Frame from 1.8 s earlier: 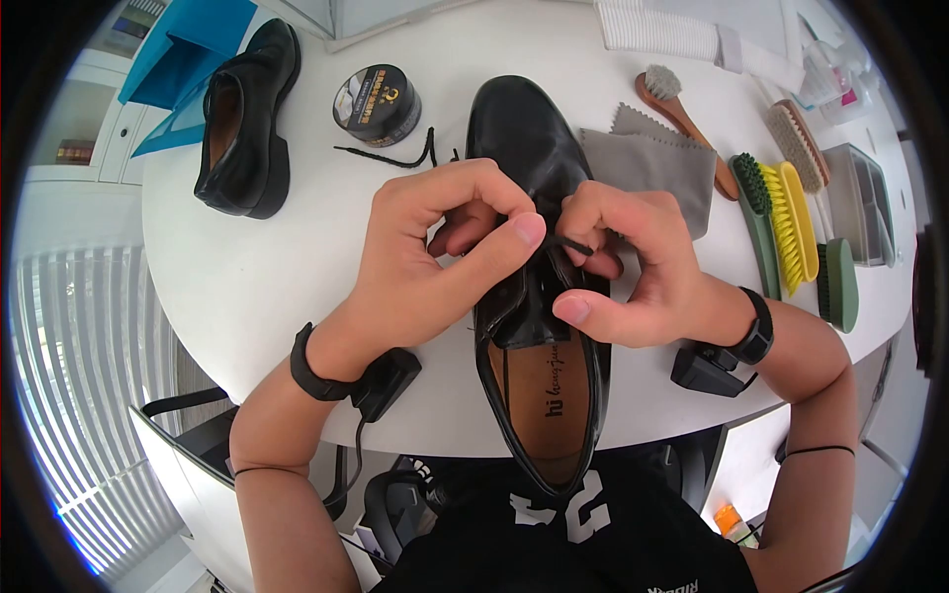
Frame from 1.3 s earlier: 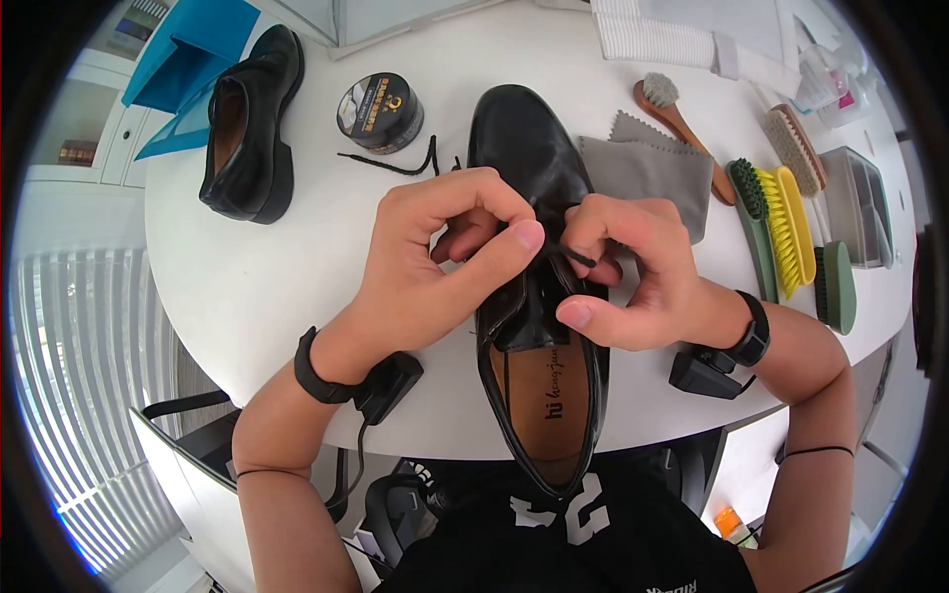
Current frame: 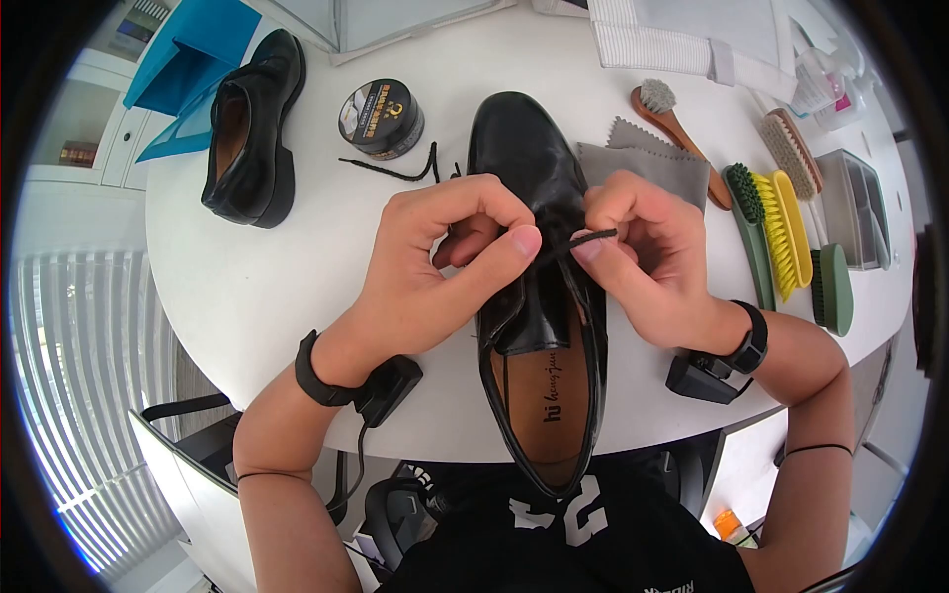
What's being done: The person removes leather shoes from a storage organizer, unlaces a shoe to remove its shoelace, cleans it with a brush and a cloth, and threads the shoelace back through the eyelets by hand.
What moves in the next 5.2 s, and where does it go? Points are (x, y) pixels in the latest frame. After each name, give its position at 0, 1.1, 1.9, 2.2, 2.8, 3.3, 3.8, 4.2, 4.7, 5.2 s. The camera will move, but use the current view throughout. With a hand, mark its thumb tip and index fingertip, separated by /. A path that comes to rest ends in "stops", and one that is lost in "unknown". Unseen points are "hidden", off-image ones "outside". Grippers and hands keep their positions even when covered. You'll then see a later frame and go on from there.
right hand: (572, 252)/(599, 250) (558, 242)/(578, 255) (554, 247)/(572, 258) (554, 251)/(574, 258) (558, 253)/(571, 262) (555, 252)/(570, 261) (554, 254)/(569, 263) (555, 255)/(570, 263) (547, 253)/(574, 261) (548, 253)/(571, 259)

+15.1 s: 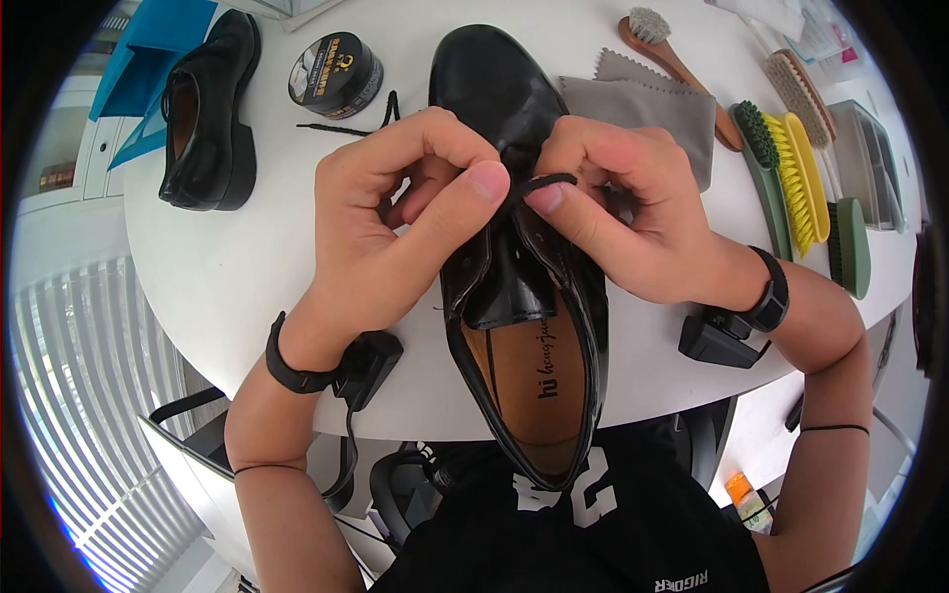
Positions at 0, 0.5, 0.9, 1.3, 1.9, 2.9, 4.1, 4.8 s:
black shoelace: (526, 185) (526, 186) (527, 186) (528, 186) (529, 182) (502, 180) stops
left hand: (494, 178)/(488, 185) (493, 181)/(485, 183) (495, 180)/(485, 187) (496, 179)/(483, 191) (495, 175)/(484, 192) (585, 479)/(586, 464) (542, 407)/(550, 383) (564, 479)/(579, 442)

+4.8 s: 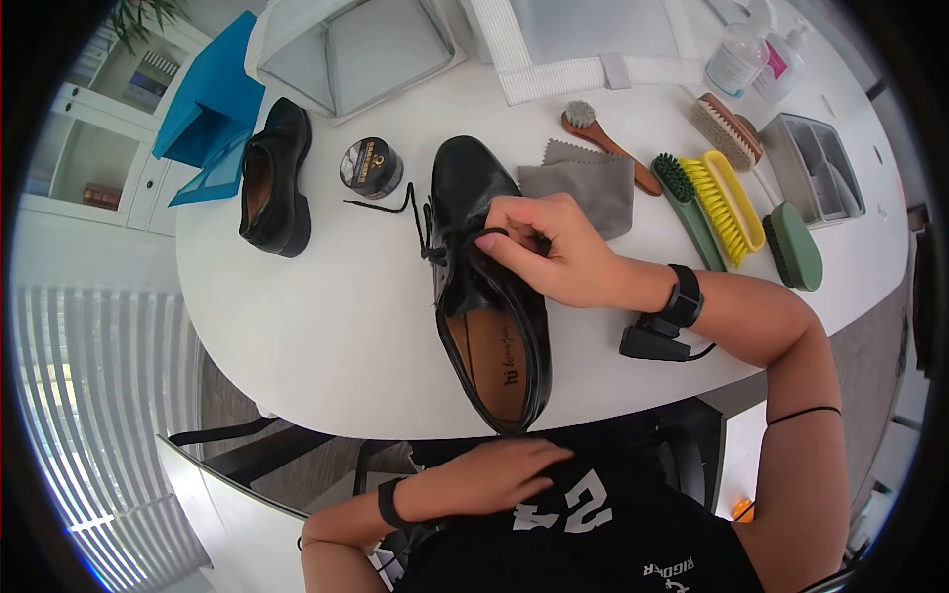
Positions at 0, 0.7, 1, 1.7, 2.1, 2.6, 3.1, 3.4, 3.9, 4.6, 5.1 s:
black shoelace: (473, 237) (487, 225) (494, 229) (481, 211) (471, 219) stops
left hand: (545, 479)/(559, 450) (458, 223)/(447, 219) (478, 245)/(472, 236) (466, 219)/(471, 224) (445, 227)/(454, 230) stops
right hand: (483, 244)/(510, 250) (490, 234)/(510, 244) (491, 233)/(494, 236) stops

